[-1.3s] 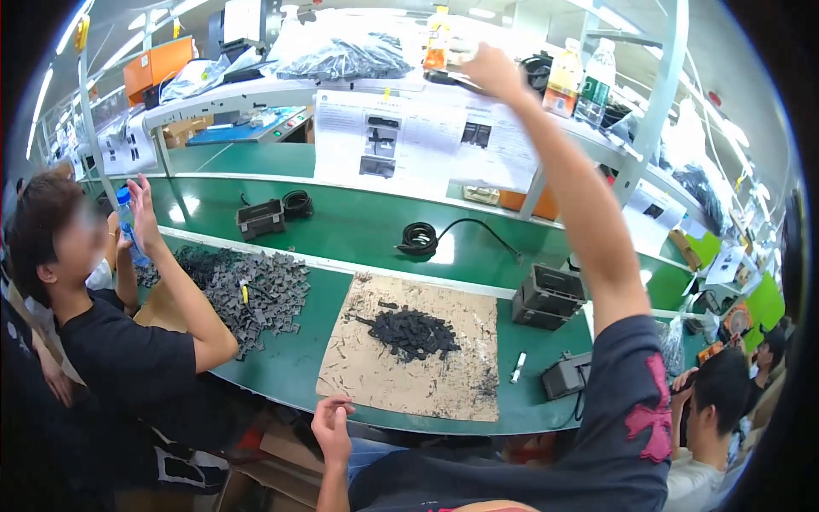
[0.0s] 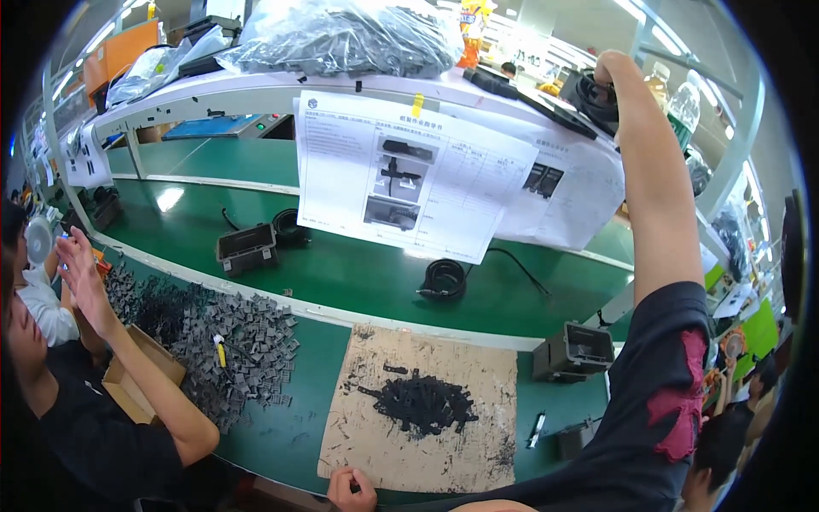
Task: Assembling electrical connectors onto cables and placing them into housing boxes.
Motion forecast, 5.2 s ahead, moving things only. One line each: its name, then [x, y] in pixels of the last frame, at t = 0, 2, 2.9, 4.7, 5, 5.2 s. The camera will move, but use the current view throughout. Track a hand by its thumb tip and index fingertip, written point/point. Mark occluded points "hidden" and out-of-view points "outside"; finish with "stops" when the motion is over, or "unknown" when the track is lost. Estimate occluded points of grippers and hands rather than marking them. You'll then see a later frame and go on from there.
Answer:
black glue syringe with white plunger: [536, 429] [536, 429] [536, 429] [641, 260] [546, 319] [524, 420]
left hand: [356, 468]/[358, 477] [334, 463]/[336, 460] outside [663, 305]/[679, 297] [552, 384]/[558, 372] [524, 457]/[533, 451]

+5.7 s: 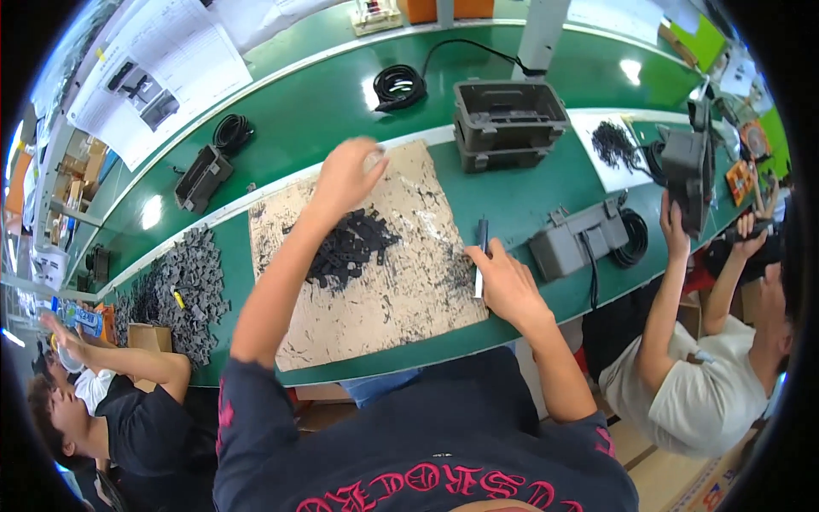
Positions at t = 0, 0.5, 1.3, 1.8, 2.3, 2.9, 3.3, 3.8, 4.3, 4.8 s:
coiled black cable with red and black leads: [398, 87] [360, 78] [368, 437] [373, 408] [370, 391] [392, 386] [397, 382] [387, 380] stops
small flat black gasket: hidden hidden hidden hidden hidden hidden hidden [402, 263] [404, 285] [381, 329]
left hand: [388, 161]/[380, 152] [372, 95]/[358, 96] [330, 422]/[327, 388] [302, 355]/[323, 353] [315, 369]/[332, 371] [364, 362]/[375, 359] [369, 360]/[378, 367] [355, 333]/[368, 345] [353, 330]/[368, 339] [361, 335]/[376, 343]
right hand: [484, 275]/[474, 252] [448, 183]/[434, 173] [381, 378]/[374, 377] [301, 244]/[310, 246] [276, 157]/[281, 149] [359, 353]/[354, 352] [381, 294]/[380, 291] [393, 266]/[394, 259] [418, 281]/[402, 273] [383, 339]/[375, 320]

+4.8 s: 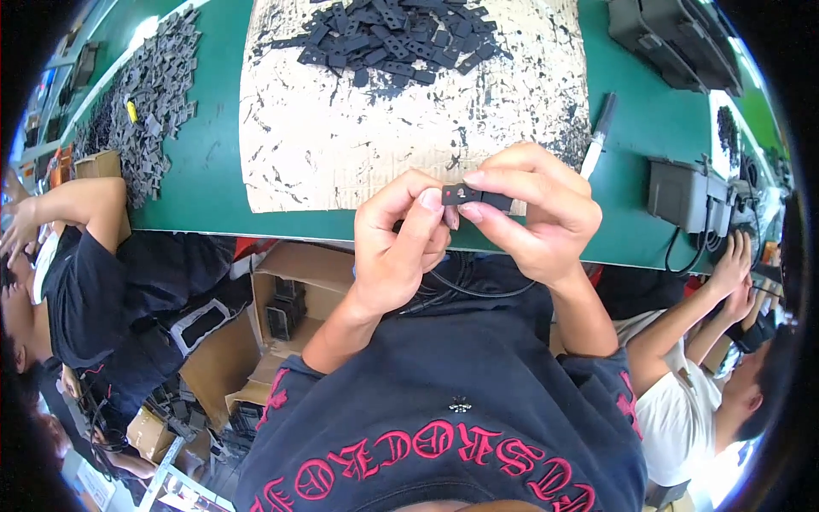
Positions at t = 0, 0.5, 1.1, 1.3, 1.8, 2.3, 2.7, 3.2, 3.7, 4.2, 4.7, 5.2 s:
black glue syringe with white plunger: [599, 134] [599, 134] [599, 134] [599, 134] [599, 134] [599, 134] [599, 134] [599, 134] [618, 156] [604, 208] [596, 209] [595, 211]
coiled black cable with red and black leads: [448, 276] [451, 281] [447, 281] [455, 290] [505, 298] [507, 316] [499, 308] [465, 289] [432, 287] [472, 292] [478, 296] [478, 297]
small flat black gasket: [473, 196] [474, 221] [487, 234] [504, 250] [517, 277] [520, 298] [511, 285] [473, 237] [444, 203] [485, 225] [488, 236] [488, 235]
left hand: [426, 192]/[445, 214] [381, 193]/[455, 198] [441, 220]/[475, 219] [476, 264]/[493, 257] [510, 278]/[523, 246] [508, 293]/[517, 289] [508, 291]/[505, 273] [467, 264]/[475, 233] [441, 230]/[457, 205] [477, 261]/[489, 219] [478, 269]/[496, 231] [476, 266]/[494, 231]
right hand: [465, 211]/[473, 178] [473, 231]/[468, 203] [492, 242]/[486, 222] [518, 262]/[510, 240] [528, 289]/[539, 264] [533, 306]/[552, 301] [535, 303]/[543, 292] [507, 246]/[507, 231] [609, 155]/[613, 140] [708, 191]/[654, 226] [698, 196]/[647, 233] [691, 193]/[649, 237]

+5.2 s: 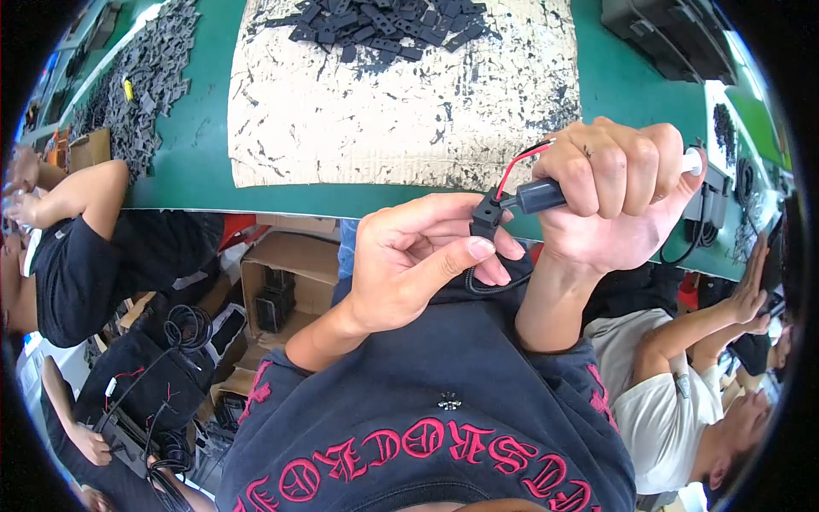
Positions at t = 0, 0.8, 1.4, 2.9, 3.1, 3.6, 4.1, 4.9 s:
black glue syringe with white plunger: [601, 180] [601, 183] [600, 183] [605, 145] [604, 143] [615, 131] [614, 133] [584, 108]
coiled black cable with red and black leads: [476, 278] [475, 280] [472, 282] [425, 245] [423, 244] [422, 236] [420, 237] [424, 257]
small flat black gasket: [488, 207] [489, 214] [490, 216] [437, 128] [438, 130] [436, 129] [435, 133] [421, 102]
left hand: [475, 238]/[494, 204] [476, 242]/[494, 209] [476, 249]/[493, 201] [439, 148]/[449, 145] [439, 152]/[450, 144] [437, 152]/[447, 142] [437, 156]/[446, 148] [425, 121]/[440, 115]
right hand: [700, 158]/[660, 207] [700, 147]/[662, 209] [694, 146]/[662, 209] [666, 157]/[604, 163] [672, 152]/[608, 160] [674, 120]/[635, 140] [667, 118]/[635, 141] [555, 125]/[574, 116]

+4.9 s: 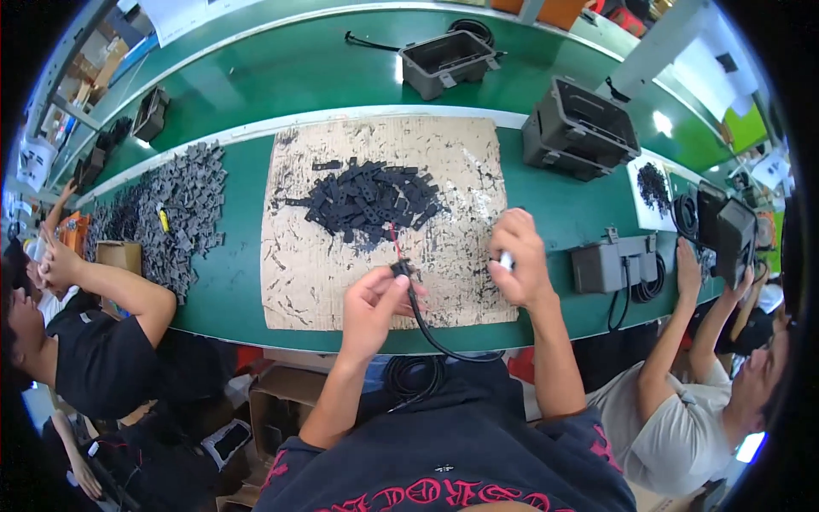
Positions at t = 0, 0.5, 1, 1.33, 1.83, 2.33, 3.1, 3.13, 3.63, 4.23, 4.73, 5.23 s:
black glue syringe with white plunger: [513, 243] [541, 257] stops
coiled black cable with red and black leads: [415, 372] [409, 373] [408, 372] [409, 369] [400, 376] [417, 382] [404, 403] [400, 405] [422, 426] [426, 406] [407, 391] [431, 385]
small flat black gasket: [401, 268] [400, 266] [396, 272] [393, 271] [413, 271] [357, 303] [362, 385] [361, 387] [415, 377] [425, 355] [419, 328] [414, 302]
open dark gray housing box: [448, 64] [455, 67] [600, 79] [603, 93] [606, 107] stops
coiled black cable with red and black leads: [471, 33] [471, 33] [471, 33] [471, 33] [489, 52] [252, 120] [282, 242] stops
left hand: [405, 282]/[414, 275] [401, 279]/[408, 270] [399, 284]/[406, 281] [394, 280]/[402, 271] [412, 286]/[418, 276] [364, 311]/[368, 297] [372, 400]/[374, 382] [373, 401]/[376, 383] [421, 391]/[428, 378] [427, 368]/[435, 355] [374, 325]/[380, 306] [411, 316]/[421, 303]
right hand: [490, 267]/[503, 255] [478, 84]/[461, 74] [618, 100]/[603, 72] [619, 107]/[601, 67] [490, 66]/[491, 58] [251, 142]/[252, 133] [368, 310]/[369, 298] [374, 311]/[374, 299] [447, 281]/[439, 274] [480, 274]/[477, 231] [452, 348]/[439, 340] [617, 156]/[592, 115]

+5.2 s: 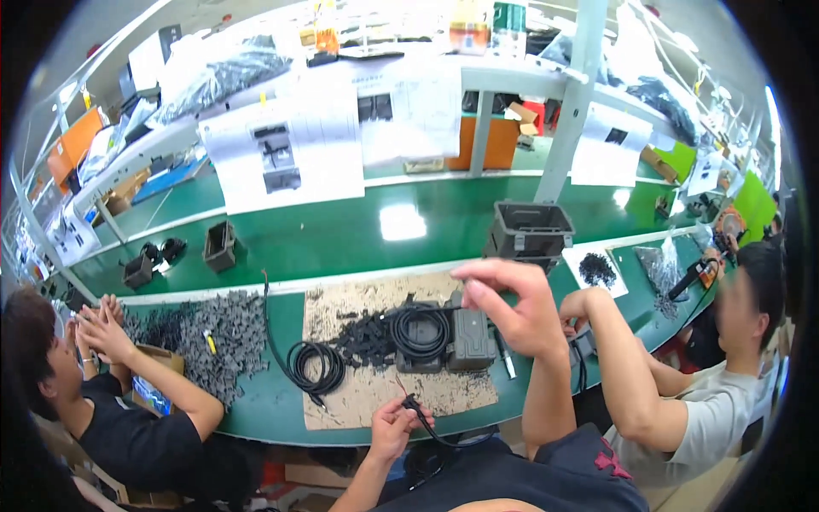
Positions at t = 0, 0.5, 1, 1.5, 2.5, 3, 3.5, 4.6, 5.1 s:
coiled black cable with red and black leads: [431, 458] [425, 451] [420, 448] [423, 441] [436, 454] [425, 463] stops
small flat black gasket: [409, 402] [402, 398] [395, 401] [394, 392] [381, 419] [385, 407] hidden hidden [400, 392]
small clear plastic scrap: hidden hidden [547, 54] [526, 161] [427, 414] [420, 401] [427, 398] stops
gray housing with attached coiled cable: [442, 338] [442, 338] [442, 338] [442, 338] [442, 338] [442, 338] [442, 338] [462, 327] [445, 330]
left hand: [409, 411]/[415, 402] [404, 405]/[412, 399] [395, 411]/[405, 404] [391, 404]/[401, 398] [425, 425]/[424, 413] [402, 411]/[406, 407] [393, 400]/[387, 397] [475, 328]/[470, 311] [321, 267]/[322, 255]
right hand: [474, 286]/[460, 272] [679, 74]/[649, 59] [555, 38]/[552, 37] [441, 42]/[446, 44] [434, 420]/[432, 412] [431, 412]/[436, 409] [494, 323]/[496, 323] [519, 288]/[504, 301] [469, 285]/[485, 284]

